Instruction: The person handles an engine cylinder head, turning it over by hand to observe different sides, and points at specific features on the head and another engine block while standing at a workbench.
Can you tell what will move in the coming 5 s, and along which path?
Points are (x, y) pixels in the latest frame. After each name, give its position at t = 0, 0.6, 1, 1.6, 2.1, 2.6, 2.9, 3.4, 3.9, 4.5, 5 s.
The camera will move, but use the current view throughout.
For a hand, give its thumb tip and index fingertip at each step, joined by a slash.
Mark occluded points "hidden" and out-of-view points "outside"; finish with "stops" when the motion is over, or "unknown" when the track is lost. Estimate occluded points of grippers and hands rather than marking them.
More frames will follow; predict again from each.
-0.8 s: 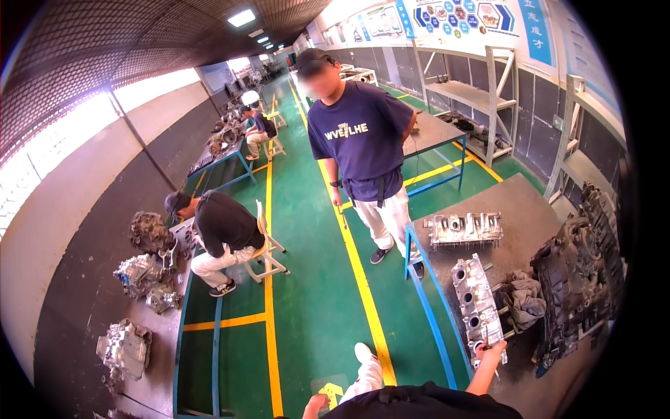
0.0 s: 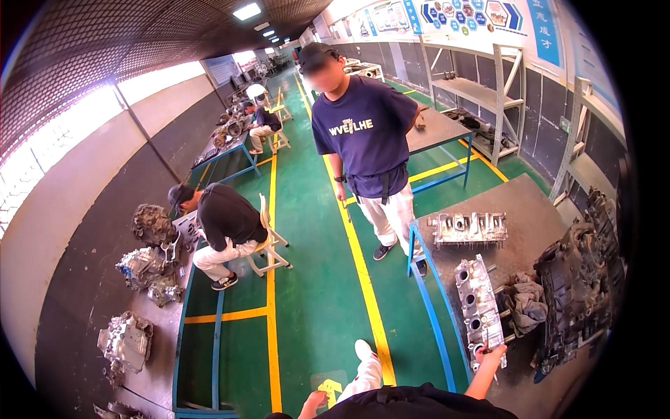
left hand: (326, 392)/(328, 394) (328, 391)/(330, 392) (328, 391)/(329, 393) (329, 390)/(331, 392) (328, 391)/(331, 391) (329, 392)/(332, 392) (329, 391)/(333, 392) (330, 392)/(332, 392) (330, 392)/(332, 392) (328, 392)/(329, 392) (354, 324)/(342, 305)

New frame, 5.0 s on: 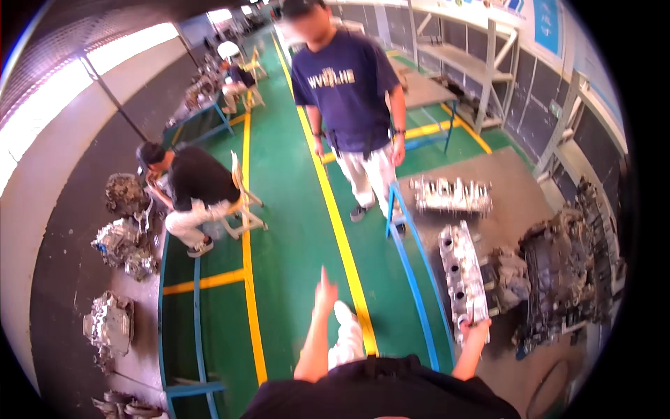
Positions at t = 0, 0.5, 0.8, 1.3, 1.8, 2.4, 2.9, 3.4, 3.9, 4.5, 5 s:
small thin dark-handled tool: (470, 319) (472, 320) (472, 317) (472, 315) (472, 316) (472, 315) (470, 315) (470, 317) (469, 316) (466, 325) (444, 335)
left hand: (331, 291)/(319, 271) (339, 313)/(336, 303) (290, 373)/(288, 375) (298, 369)/(301, 372) (301, 369)/(304, 373) (307, 372)/(307, 377) (309, 370)/(312, 372) (312, 374)/(313, 376) (306, 353)/(308, 354) (311, 352)/(309, 354) (398, 263)/(393, 263)
right hand: (489, 317)/(476, 315) (489, 319)/(474, 319) (490, 319)/(474, 319) (490, 321)/(475, 316) (491, 318)/(476, 314) (491, 317)/(476, 313) (491, 318)/(476, 314) (490, 318)/(474, 314) (488, 316)/(473, 314) (484, 322)/(469, 321) (464, 331)/(449, 332)

